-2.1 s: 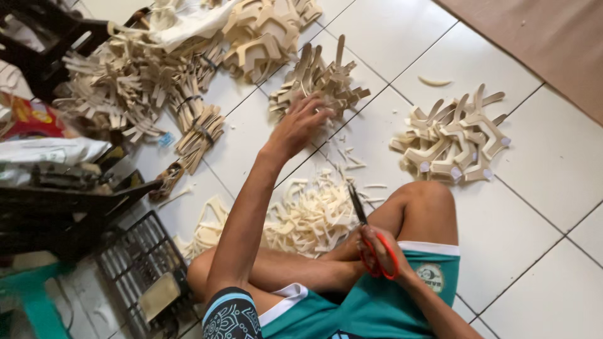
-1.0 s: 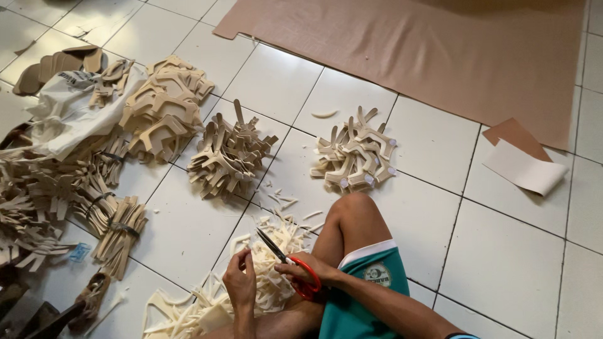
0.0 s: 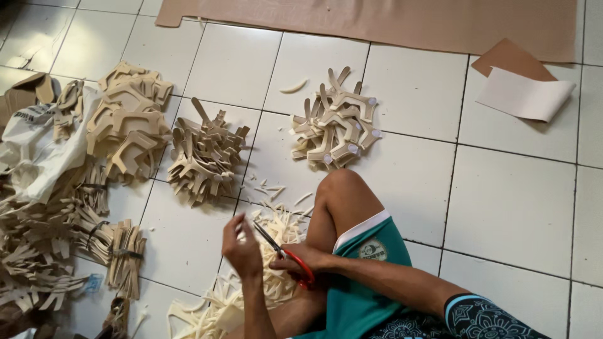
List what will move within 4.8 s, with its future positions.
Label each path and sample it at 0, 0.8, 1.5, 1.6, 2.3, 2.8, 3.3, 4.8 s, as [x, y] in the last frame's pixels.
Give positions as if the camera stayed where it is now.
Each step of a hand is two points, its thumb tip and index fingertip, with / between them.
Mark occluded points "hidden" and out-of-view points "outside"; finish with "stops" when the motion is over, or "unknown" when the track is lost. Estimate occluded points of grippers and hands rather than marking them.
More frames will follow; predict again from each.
red-handled scissors: [287, 256] [276, 252] [301, 246] [304, 238] [325, 280] [312, 230] [315, 279] [307, 260]
beige branched sandal strap piece: [356, 105] [349, 104] [247, 217] [243, 248] [263, 288] [275, 271] [254, 280] [264, 271]
left hand: [246, 221]/[244, 215] [370, 102]/[371, 92] [242, 215]/[240, 216] [236, 244]/[234, 247] [255, 289]/[251, 288] [257, 295]/[252, 284] [256, 292]/[247, 288] [275, 288]/[275, 285]
right hand: [271, 265]/[289, 273] [286, 261]/[291, 270] [289, 229]/[282, 242] [298, 237]/[290, 247] [318, 275]/[314, 287] [296, 251]/[296, 236] [314, 299]/[311, 271] [298, 280]/[295, 265]

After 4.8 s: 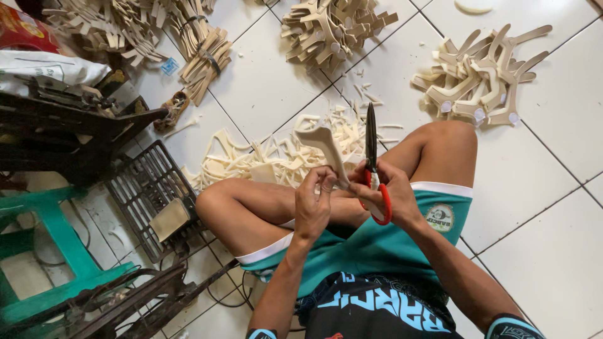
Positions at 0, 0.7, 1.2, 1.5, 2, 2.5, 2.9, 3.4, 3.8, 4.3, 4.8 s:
red-handled scissors: [374, 174] [371, 216] [378, 218] [389, 178] [374, 187] [379, 188] [381, 217] [387, 195] [395, 157] [376, 138] [370, 128]
beige branched sandal strap piece: [332, 155] [311, 150] [316, 152] [355, 189] [354, 195] [364, 214] [346, 209] [346, 204] [349, 163] [343, 144] [324, 133]
left hand: [334, 175]/[333, 173] [318, 166]/[313, 168] [319, 172]/[315, 174] [340, 192]/[348, 193] [352, 178]/[347, 162] [342, 175]/[340, 173] [330, 172]/[325, 168] [329, 167]/[334, 165] [345, 173]/[350, 185] [328, 156]/[323, 152] [321, 140]/[319, 137]
right hand: [354, 184]/[357, 171] [382, 199]/[359, 229] [387, 203]/[369, 226] [366, 183]/[370, 174] [357, 192]/[364, 171] [362, 196]/[358, 192] [380, 217]/[376, 235] [368, 202]/[370, 197] [369, 159]/[378, 148] [356, 141]/[362, 128] [353, 134]/[356, 129]

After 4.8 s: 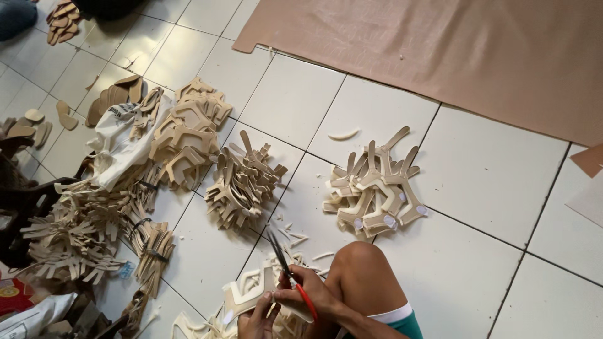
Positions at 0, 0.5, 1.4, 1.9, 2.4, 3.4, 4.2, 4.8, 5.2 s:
red-handled scissors: [292, 279] [288, 290] outside outside outside outside outside stops
beige branched sandal strap piece: [259, 294] [257, 314] outside outside outside outside outside outside outside
left hand: [266, 294]/[266, 287] [259, 314]/[258, 301] outside/[233, 333] outside/[240, 336] outside outside outside/[240, 335] outside outside
right hand: [275, 295]/[280, 285] [274, 303]/[277, 294] outside outside outside outside outside outside outside

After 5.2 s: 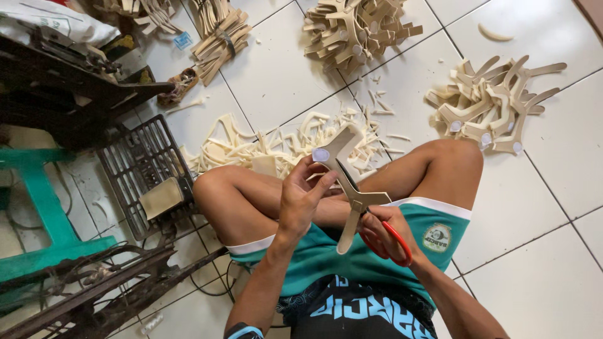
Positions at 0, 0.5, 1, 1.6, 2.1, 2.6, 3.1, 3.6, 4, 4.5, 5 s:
red-handled scissors: [369, 217] [370, 218] [371, 209] [366, 213] [380, 209] [383, 221] [375, 223] [392, 199] [388, 186] [376, 173] [369, 151]
beige branched sandal strap piece: [346, 181] [346, 181] [358, 185] [331, 186] [318, 184] [314, 172] [327, 184] [334, 177] [341, 10] stops
left hand: [333, 175]/[328, 154] [323, 166]/[317, 156] [339, 180]/[334, 175] [321, 162]/[320, 159] [327, 167]/[323, 164] [333, 182]/[325, 164] [328, 180]/[324, 176] [335, 173]/[337, 160] [368, 63]/[383, 57] [362, 92]/[367, 84] [515, 122]/[532, 117]
right hand: [365, 213]/[362, 233] [364, 218]/[353, 223] [365, 208]/[352, 216] [363, 212]/[353, 216] [375, 208]/[364, 217] [377, 228]/[370, 227] [372, 227]/[363, 232] [391, 200]/[376, 211] [393, 180]/[376, 193] [384, 161]/[359, 172] [370, 167]/[351, 176]

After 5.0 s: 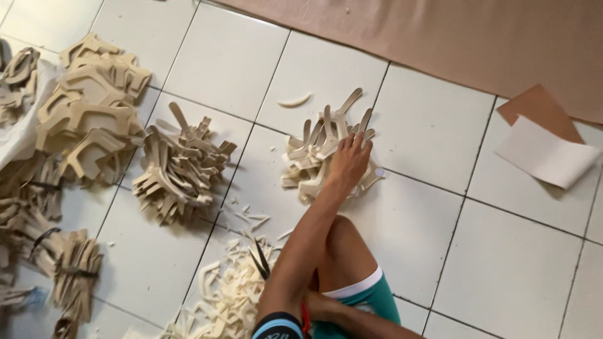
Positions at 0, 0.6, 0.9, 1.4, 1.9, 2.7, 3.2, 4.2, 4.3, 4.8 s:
red-handled scissors: [269, 275] [287, 307] [297, 287] outside [289, 310] outside [299, 338] [284, 332] [284, 333] outside
beige branched sandal strap piece: [363, 155] [284, 198] [219, 286] outside outside outside outside [238, 332] [238, 332] [237, 338]
left hand: [363, 153]/[371, 141] [292, 206]/[291, 190] [218, 288]/[212, 279] outside outside outside outside outside outside outside
right hand: [277, 295]/[271, 310] [275, 285]/[268, 306] [287, 292]/[286, 301] outside [276, 330]/[274, 309] outside outside outside outside/[272, 338] outside/[272, 333]

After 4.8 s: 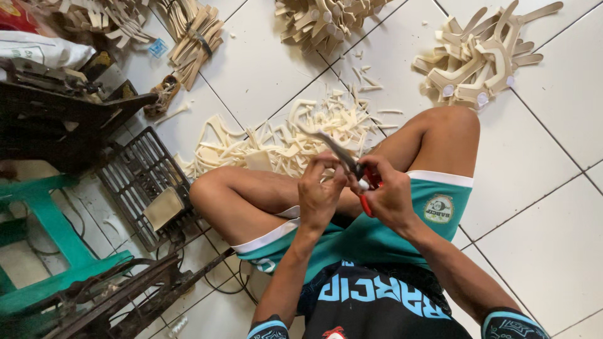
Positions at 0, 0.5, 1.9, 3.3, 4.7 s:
red-handled scissors: [359, 179] [384, 194] [376, 178] [372, 174] [361, 198]
beige branched sandal strap piece: [330, 149] [310, 143] [362, 192] [345, 202] [297, 161]
left hand: [345, 170]/[339, 165] [315, 154]/[315, 153] [352, 165]/[352, 158] [323, 158]/[321, 154] [307, 159]/[304, 145]
right hand: [351, 180]/[360, 161] [375, 196]/[371, 195] [355, 182]/[363, 162] [350, 197]/[353, 185] [356, 198]/[355, 213]

